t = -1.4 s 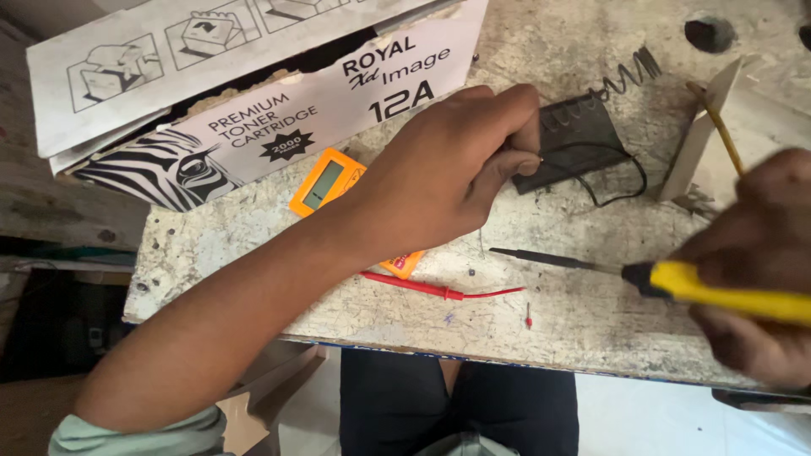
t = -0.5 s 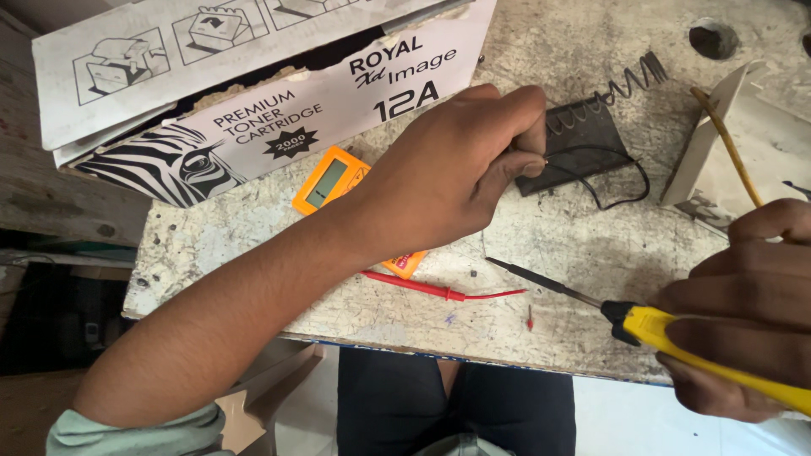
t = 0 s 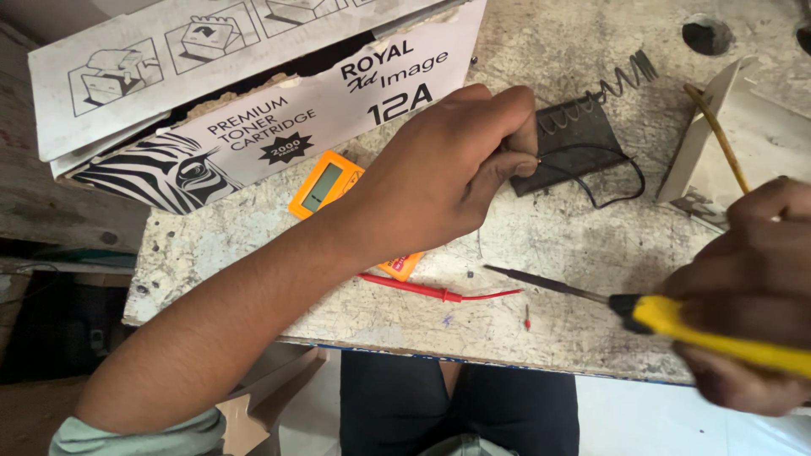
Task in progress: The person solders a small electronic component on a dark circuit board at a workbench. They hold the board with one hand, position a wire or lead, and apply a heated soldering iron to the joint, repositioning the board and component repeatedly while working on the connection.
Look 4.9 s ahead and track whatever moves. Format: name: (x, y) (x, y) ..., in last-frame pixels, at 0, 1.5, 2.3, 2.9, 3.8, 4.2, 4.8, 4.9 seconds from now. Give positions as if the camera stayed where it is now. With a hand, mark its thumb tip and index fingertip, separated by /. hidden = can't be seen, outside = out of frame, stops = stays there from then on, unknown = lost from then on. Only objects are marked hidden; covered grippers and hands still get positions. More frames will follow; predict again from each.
yellow soldering iron: (636, 312) outside outside outside (807, 200) (799, 203) (803, 214) (810, 220)
left hand: (520, 164)/(510, 153) (549, 246)/(533, 224) (528, 232)/(519, 229) (534, 239)/(517, 230) (526, 235)/(518, 234) (519, 239)/(518, 237) (529, 247)/(523, 233) (531, 246)/(524, 233)
right hand: (673, 331)/(674, 311) (747, 126)/(756, 114) (758, 137)/(765, 129) (760, 141)/(769, 136) (759, 150)/(767, 148) (759, 156)/(766, 155) (766, 163)/(772, 164) (769, 171)/(776, 173)

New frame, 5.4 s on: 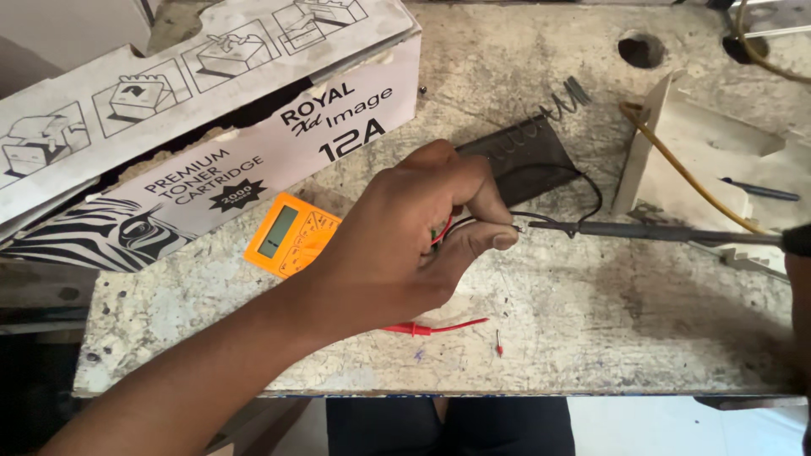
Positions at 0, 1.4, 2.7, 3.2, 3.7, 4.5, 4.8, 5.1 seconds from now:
yellow soldering iron: (800, 241) (801, 276) (701, 230) (681, 226) (681, 229) (711, 207) (703, 203) (710, 201)
left hand: (512, 241)/(496, 234) (512, 237)/(490, 235) (479, 211)/(473, 207) (475, 204)/(471, 199) (477, 207)/(472, 204) (482, 234)/(478, 228) (472, 242)/(479, 239) (479, 246)/(479, 240)
right hand: (745, 207)/(750, 208) (763, 255)/(766, 259) (772, 252)/(769, 216) (758, 251)/(781, 221) (751, 256)/(763, 236) (788, 213)/(791, 188) (788, 205)/(783, 188) (788, 194)/(786, 176)

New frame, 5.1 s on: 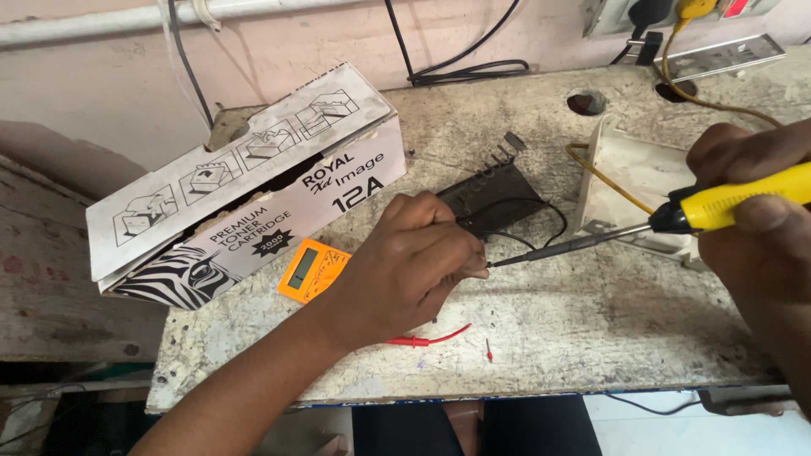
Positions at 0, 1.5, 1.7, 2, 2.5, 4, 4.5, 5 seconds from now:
yellow soldering iron: (679, 217) (679, 227) (681, 235) (685, 238) (736, 189) (743, 129) (733, 114) (741, 61)
black multimeter lead wire: (564, 228) (563, 229) (563, 229) (562, 229) (561, 231) (554, 255) stops
left hand: (473, 273)/(471, 267) (481, 278)/(470, 267) (481, 277)/(468, 267) (476, 274)/(467, 269) (479, 298)/(482, 292) (447, 217)/(440, 224) (461, 226)/(445, 225) (444, 206)/(440, 198)
right hand: (744, 203)/(740, 187) (740, 222)/(728, 195) (740, 238)/(737, 211) (748, 238)/(741, 212) (780, 175)/(760, 189) (768, 84)/(731, 129) (757, 82)/(725, 125) (757, 70)/(723, 115)

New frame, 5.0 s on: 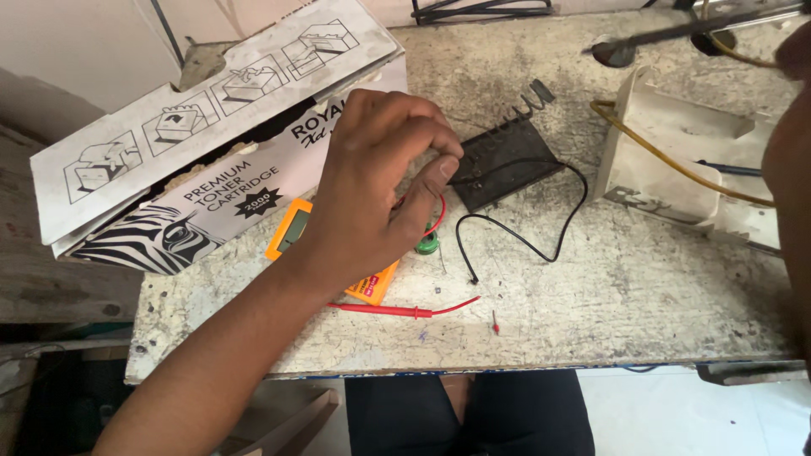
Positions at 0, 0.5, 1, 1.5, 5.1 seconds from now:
yellow soldering iron: (786, 11) (744, 24) (673, 5) hidden (559, 84)
left hand: (450, 166)/(447, 157) (448, 170)/(452, 159) (429, 129)/(428, 117) (410, 104)/(405, 99) unknown
right hand: (802, 22)/(754, 74) (782, 2)/(737, 59) outside/(706, 16) unknown

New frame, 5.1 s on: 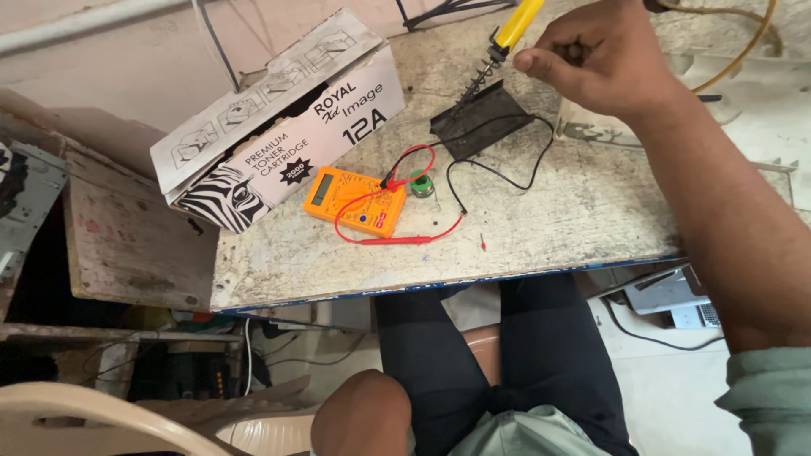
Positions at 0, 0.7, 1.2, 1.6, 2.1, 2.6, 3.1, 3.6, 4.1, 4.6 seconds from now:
black multimeter lead wire: (539, 162) (539, 162) (539, 162) (524, 183) (493, 42) (493, 101) (493, 122) (586, 74) (566, 89) (488, 111)
right hand: (520, 63)/(544, 69) (513, 64)/(541, 71) (500, 92)/(519, 84) (505, 183)/(515, 154) (515, 66)/(515, 66) (513, 137)/(515, 119) (527, 140)/(520, 126) (580, 36)/(575, 20) (575, 54)/(571, 48) (493, 116)/(497, 91)

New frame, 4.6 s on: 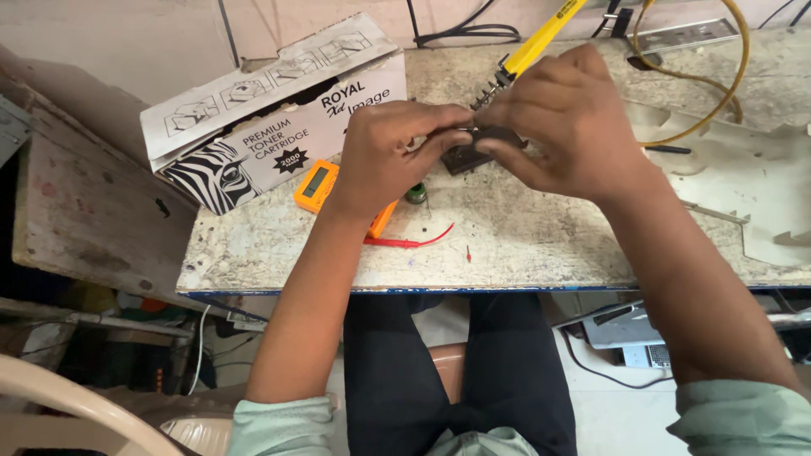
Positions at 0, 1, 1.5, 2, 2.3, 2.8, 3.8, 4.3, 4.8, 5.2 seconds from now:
black multimeter lead wire: (488, 132) (494, 141) (510, 140) (552, 204) (548, 205) (545, 207) (541, 208) stops
left hand: (469, 138)/(468, 112) (472, 151)/(465, 136) (466, 139)/(456, 134) (465, 144)/(456, 137) stops
right hand: (487, 140)/(494, 118) (489, 145)/(501, 139) (496, 146)/(505, 138) (496, 143)/(505, 139) (497, 141)/(506, 137) (500, 141)/(507, 135) (504, 138)/(515, 135) stops

